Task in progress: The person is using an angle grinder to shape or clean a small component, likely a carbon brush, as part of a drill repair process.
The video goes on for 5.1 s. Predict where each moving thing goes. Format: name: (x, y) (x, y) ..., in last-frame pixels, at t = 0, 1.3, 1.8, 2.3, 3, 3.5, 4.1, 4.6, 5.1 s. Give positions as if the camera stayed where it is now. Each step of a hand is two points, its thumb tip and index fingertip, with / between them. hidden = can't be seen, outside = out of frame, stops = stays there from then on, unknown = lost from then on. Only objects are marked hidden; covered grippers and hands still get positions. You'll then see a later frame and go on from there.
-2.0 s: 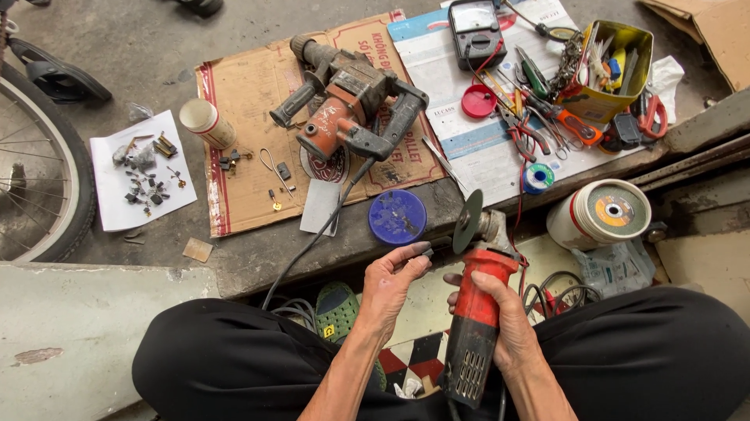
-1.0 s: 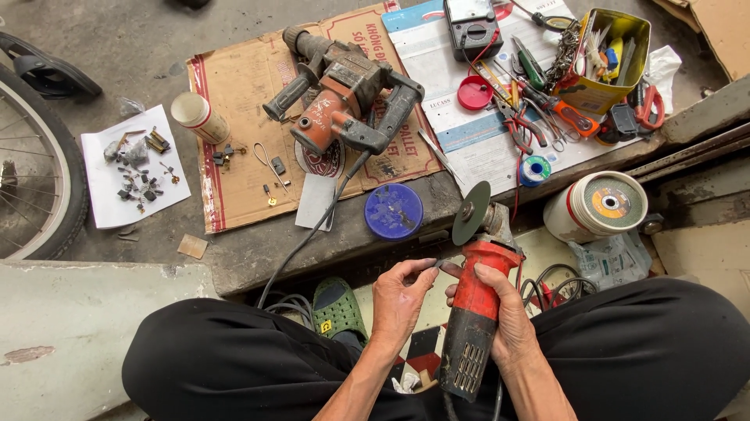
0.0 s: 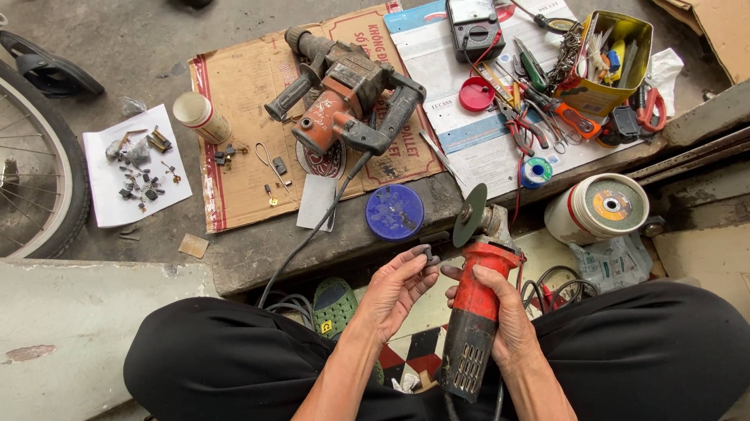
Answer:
red and black angle grinder: (478, 294) (473, 294) (471, 295) (461, 303) stops
carbon brush with brass cap: (430, 257) (432, 264) (425, 258) (427, 228) (427, 218) stops
left hand: (419, 260)/(426, 249) (427, 272)/(432, 259) (424, 266)/(423, 255) (419, 234)/(418, 222) (425, 226)/(426, 213) stops
right hand: (482, 272)/(467, 261) (477, 272)/(461, 257) (474, 273)/(457, 260) (452, 281)/(439, 289) (449, 284)/(445, 277) (450, 284)/(446, 278) (450, 286)/(440, 286) stops

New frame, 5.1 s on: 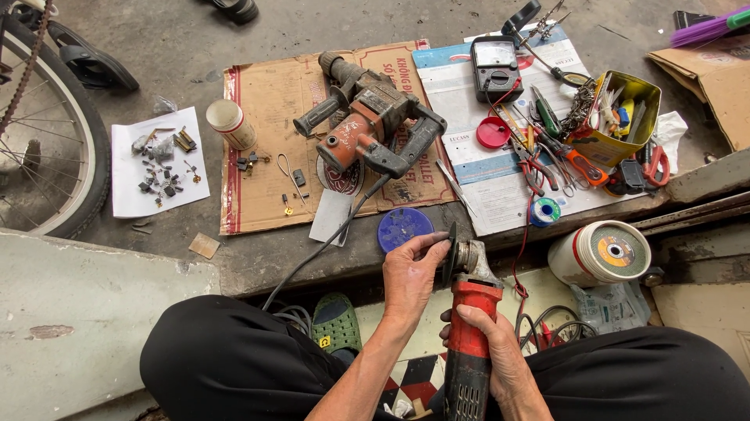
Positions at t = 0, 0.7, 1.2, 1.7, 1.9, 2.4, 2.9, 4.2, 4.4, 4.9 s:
red and black angle grinder: (471, 327) (476, 328) (476, 329) (471, 330) (471, 329) (470, 328) (472, 329) (500, 242) (501, 233) (497, 199)
carbon brush with brass cap: (449, 240) (417, 251) (428, 257) (441, 248) (441, 246) (444, 247) (445, 247) hidden hidden hidden
left hand: (446, 248)/(447, 235) (406, 257)/(410, 251) (419, 256)/(420, 249) (435, 252)/(431, 241) (438, 252)/(433, 242) (440, 252)/(435, 241) (440, 252)/(436, 242) (472, 329)/(467, 316) (481, 310)/(481, 309) (508, 275)/(490, 280)
right hand: (465, 309)/(454, 307) (471, 308)/(457, 309) (468, 310)/(460, 305) (461, 310)/(457, 307) (462, 309)/(456, 308) (461, 309)/(453, 311) (461, 309)/(455, 308) (499, 219)/(488, 222) (508, 213)/(487, 216) (475, 200)/(484, 208)

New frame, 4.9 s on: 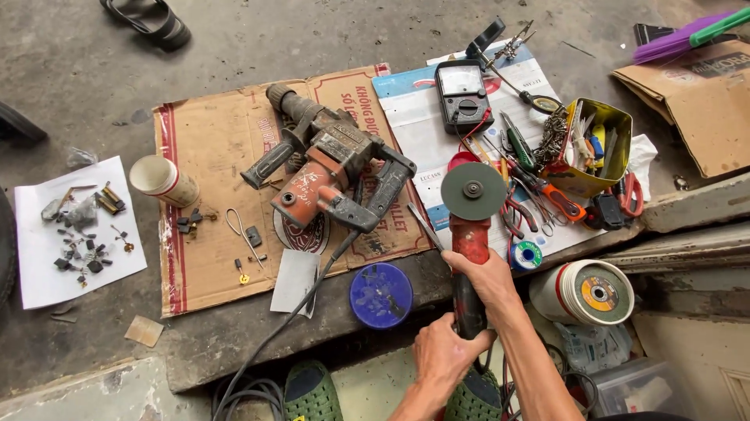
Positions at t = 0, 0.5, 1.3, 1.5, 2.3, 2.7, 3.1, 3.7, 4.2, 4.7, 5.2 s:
red and black angle grinder: (471, 248) (473, 232) (468, 242) stops
carbon brush with brass cap: hidden hidden (374, 386) outside (350, 376) (323, 356) (290, 334) (270, 210) (286, 213) stops
left hand: (489, 336)/(471, 339) (501, 314)/(475, 310) outside/(371, 384) outside (355, 400)/(350, 356) (315, 405)/(309, 331) (288, 355)/(294, 331) (275, 215)/(272, 209) (289, 216)/(285, 217) stops
right hand: (449, 255)/(458, 260) (462, 246)/(472, 249) (403, 414)/(390, 367) outside/(376, 393) (350, 408)/(352, 380) (349, 367)/(346, 330) (319, 350)/(311, 324) (454, 298)/(463, 255) (464, 348)/(472, 293) (458, 357)/(465, 301) (451, 363)/(459, 303)

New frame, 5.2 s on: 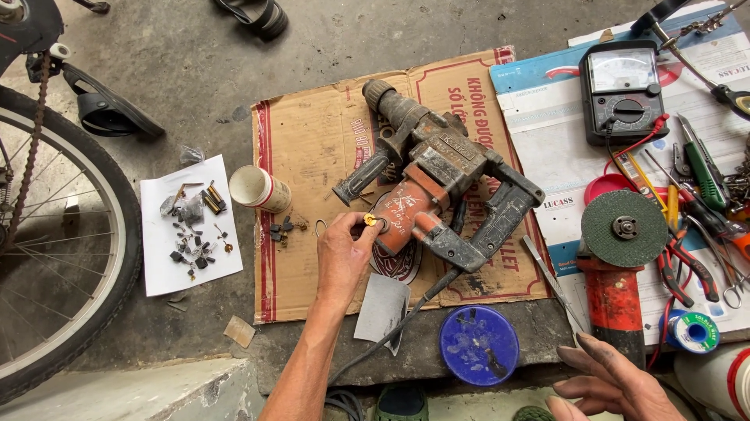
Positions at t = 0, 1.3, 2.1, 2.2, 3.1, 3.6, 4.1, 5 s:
right hand: (559, 410)/(576, 336) (572, 413)/(568, 350) outside/(563, 351) outside/(562, 351) outside/(558, 351) outside/(561, 351) outside/(564, 350) outside/(564, 348)

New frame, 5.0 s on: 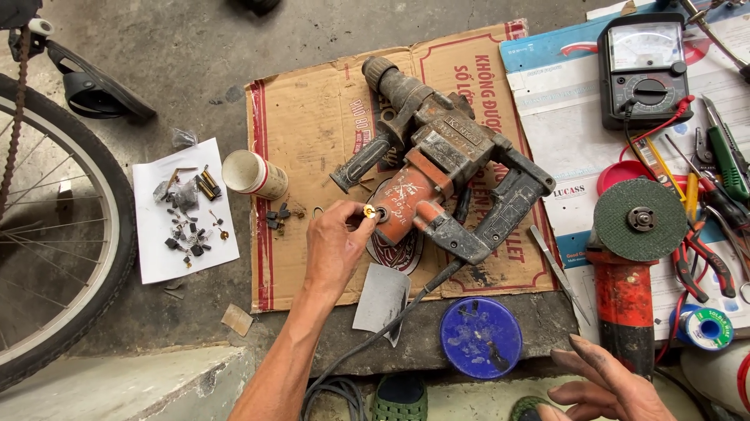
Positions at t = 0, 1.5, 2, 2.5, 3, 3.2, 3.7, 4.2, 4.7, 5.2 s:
carbon brush with brass cap: (371, 212) (381, 209) (365, 203) (365, 290) (344, 405) outside outside outside outside outside
left hand: (376, 218)/(371, 214) (376, 216)/(375, 218) (364, 211)/(363, 210) (366, 296)/(363, 295) outside/(348, 401) outside outside outside outside outside
right hand: (549, 419)/(573, 341) (551, 400)/(580, 314) (539, 405)/(576, 333) (504, 399)/(523, 326) (493, 418)/(479, 355) outside/(436, 407) outside outside outside outside

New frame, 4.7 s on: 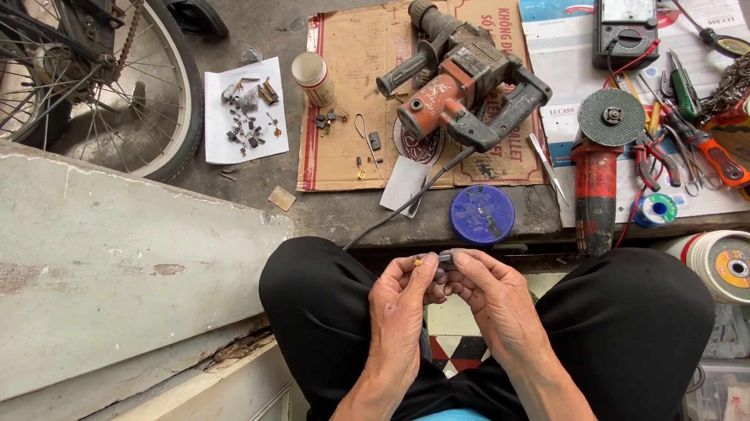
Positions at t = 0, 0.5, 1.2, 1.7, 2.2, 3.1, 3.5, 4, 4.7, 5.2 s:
right hand: (464, 257)/(447, 256) (463, 262)/(450, 259) (466, 263)/(449, 260) (461, 267)/(452, 258) (462, 268)/(453, 260) (457, 275)/(451, 258) (456, 276)/(449, 257) (451, 277)/(449, 259) (456, 276)/(451, 257) (465, 265)/(448, 258)

